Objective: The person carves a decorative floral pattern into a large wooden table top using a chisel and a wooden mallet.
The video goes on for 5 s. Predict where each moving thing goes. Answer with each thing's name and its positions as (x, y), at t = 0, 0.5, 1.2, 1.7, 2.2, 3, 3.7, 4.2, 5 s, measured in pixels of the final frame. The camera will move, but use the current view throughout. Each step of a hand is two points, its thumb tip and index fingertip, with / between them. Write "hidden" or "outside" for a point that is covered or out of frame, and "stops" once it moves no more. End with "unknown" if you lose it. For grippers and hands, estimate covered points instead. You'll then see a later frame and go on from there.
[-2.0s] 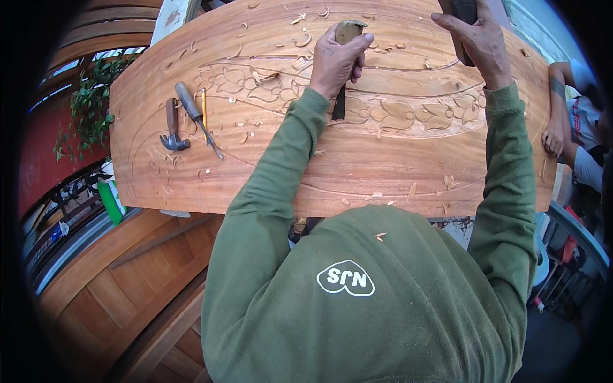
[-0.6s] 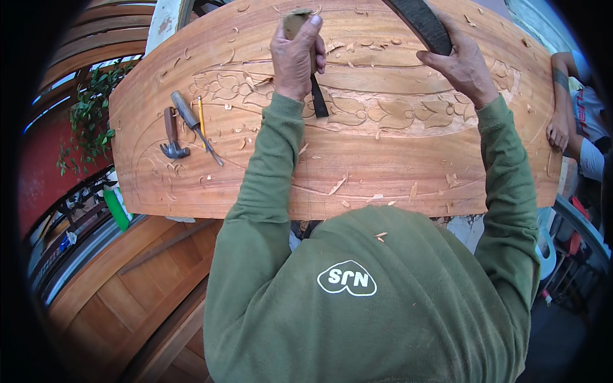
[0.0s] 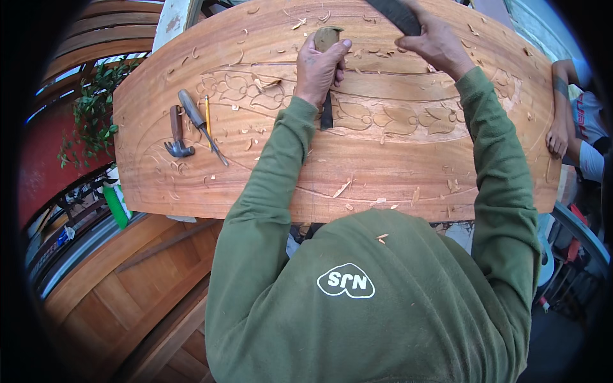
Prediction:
flat chisel with wooden handle: (327, 73) (334, 75) (351, 74) (358, 83) (339, 74) (373, 73) (371, 82) (310, 133) (317, 182)
dark wooden block mallet: (395, 11) (366, 22) (445, 28) (390, 34) (435, 30) (444, 35) (410, 29) (480, 111) (505, 164)
left hand: (350, 41)/(339, 44) (359, 47)/(349, 47) (378, 44)/(368, 43) (388, 54)/(378, 54) (366, 43)/(357, 45) (403, 44)/(392, 43) (397, 54)/(386, 56) (329, 129)/(314, 110) (335, 186)/(316, 155)
right hand: (405, 46)/(393, 1) (405, 50)/(392, 7) (427, 49)/(441, 12) (426, 71)/(415, 28) (423, 57)/(434, 17) (428, 56)/(443, 16) (437, 68)/(428, 23) (454, 144)/(478, 117) (456, 163)/(464, 159)

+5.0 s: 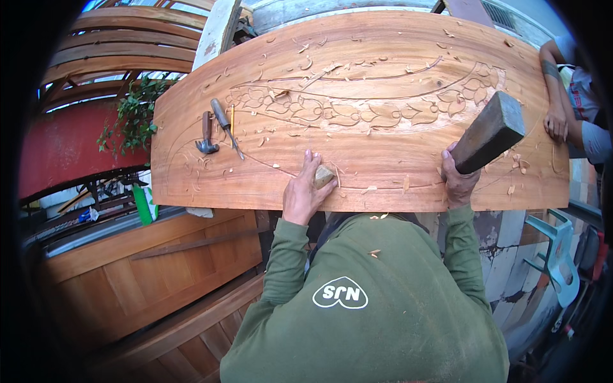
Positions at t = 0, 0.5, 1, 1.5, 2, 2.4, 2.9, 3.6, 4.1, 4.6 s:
flat chisel with wooden handle: (318, 180) (238, 146) (217, 133) (191, 138) (214, 138) (251, 131) (248, 133) (249, 134) (248, 132) (277, 135)
dark wooden block mallet: (487, 136) (500, 151) (503, 150) (504, 149) (499, 142) (497, 146) (484, 157) stops
small claw hammer: (207, 135) (207, 135) (202, 144) (193, 142) (185, 141) stops
narrow gouge with gray handle: (226, 126) (226, 126) (213, 107) (192, 118) (190, 134) stops
left hand: (334, 184)/(318, 156) (252, 131)/(238, 120) (231, 122)/(220, 105) (202, 133)/(195, 117) (221, 132)/(217, 113) (274, 121)/(259, 103) (271, 120)/(256, 104) (269, 123)/(256, 108) (267, 121)/(253, 108) (301, 132)/(288, 114)
right hand: (445, 152)/(452, 148) (465, 149)/(469, 148) (470, 149)/(475, 148) (467, 148)/(470, 150) (460, 140)/(473, 142) (478, 159)/(516, 158) (389, 143)/(401, 130) (340, 199)/(340, 186) (295, 355)/(197, 273) (480, 172)/(507, 164)

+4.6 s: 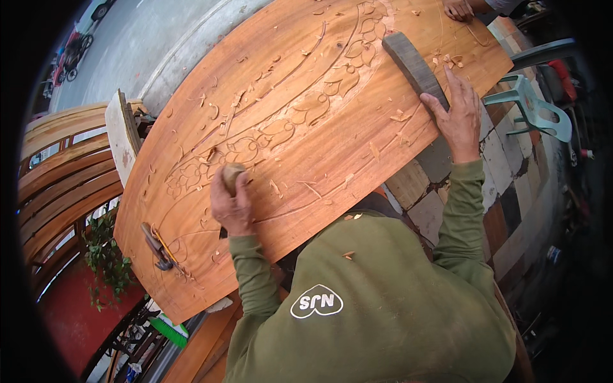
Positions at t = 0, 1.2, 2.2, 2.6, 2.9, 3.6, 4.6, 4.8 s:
flat chisel with wooden handle: (230, 193) (378, 132) (379, 127) (382, 131) (382, 132) (372, 120) (382, 124) (376, 115)
dark wooden block mallet: (417, 71) (413, 175) (431, 165) (449, 219) (437, 215) (410, 165) (424, 192) (407, 160)
left hand: (248, 175)/(225, 168) (396, 162)/(404, 146) (410, 145)/(412, 132) (399, 157)/(403, 143) (397, 158)/(401, 143) (402, 141)/(404, 132) (400, 143)/(403, 135) (402, 136)/(403, 129)
right hand: (428, 92)/(446, 68) (400, 190)/(428, 170) (407, 184)/(438, 162) (403, 187)/(431, 170) (397, 184)/(427, 169) (397, 182)/(433, 163) (398, 179)/(431, 160) (402, 174)/(432, 157)

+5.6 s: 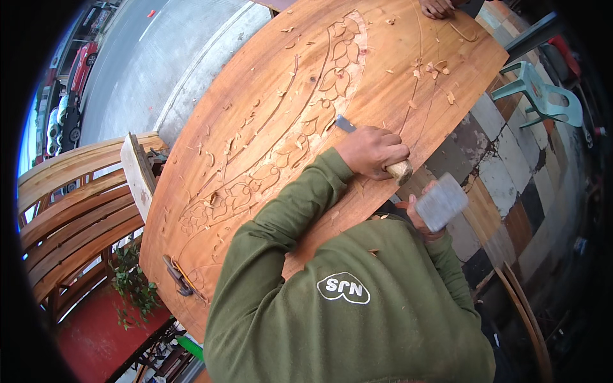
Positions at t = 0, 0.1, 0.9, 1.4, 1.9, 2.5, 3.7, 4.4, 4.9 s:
flat chisel with wooden handle: (372, 148) (370, 146) (384, 129) (385, 112) (372, 145) (274, 105) (303, 109) (281, 97) (282, 98)
dark wooden block mallet: (439, 204) (419, 178) (471, 175) (448, 123) (455, 126) (448, 137) (359, 67) (420, 83) (409, 71)
left hand: (392, 168)/(396, 156) (394, 166)/(397, 153) (413, 142)/(409, 131) (416, 122)/(410, 108) (403, 143)/(398, 136) (256, 80)/(258, 81) (312, 93)/(312, 79) (258, 71)/(257, 76) (264, 67)/(262, 76)
right hand: (403, 198)/(428, 180) (403, 193)/(428, 174) (421, 197)/(443, 174) (427, 166)/(442, 146) (429, 172)/(442, 153) (418, 185)/(432, 164) (422, 112)/(389, 52) (422, 141)/(438, 82) (415, 134)/(431, 67)

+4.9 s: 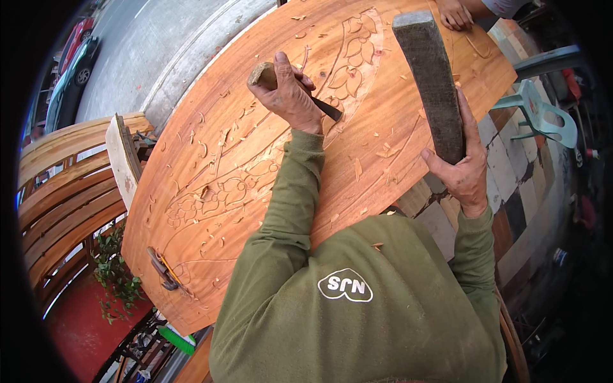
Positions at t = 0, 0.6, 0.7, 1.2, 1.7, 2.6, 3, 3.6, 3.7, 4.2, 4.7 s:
flat chisel with wooden handle: (293, 93) (309, 96) (330, 115) (319, 146) (306, 96) (313, 194) (213, 168) (240, 279) (233, 270) (230, 239) (288, 261)
dark wooden block mallet: (433, 86) (307, 62) (325, 66) (452, 107) (455, 107) (458, 106) (459, 106) stops
left hand: (278, 56)/(273, 66) (316, 65)/(293, 63) (329, 83)/(313, 74) (335, 138)/(349, 113) (310, 88)/(305, 82) (328, 191)/(331, 171) (229, 167)/(229, 147) (251, 275)/(251, 258) (243, 267)/(239, 246) (242, 231)/(236, 209) (317, 270)/(323, 261)
right hand: (428, 149)/(457, 87) (391, 72)/(331, 31) (413, 79)/(350, 36) (427, 133)/(432, 120) (431, 128)/(437, 113) (433, 121)/(438, 112) (439, 117)/(439, 112) (446, 111)/(449, 107) (446, 110)/(450, 105) (439, 106)/(444, 101) (444, 111)/(447, 108)

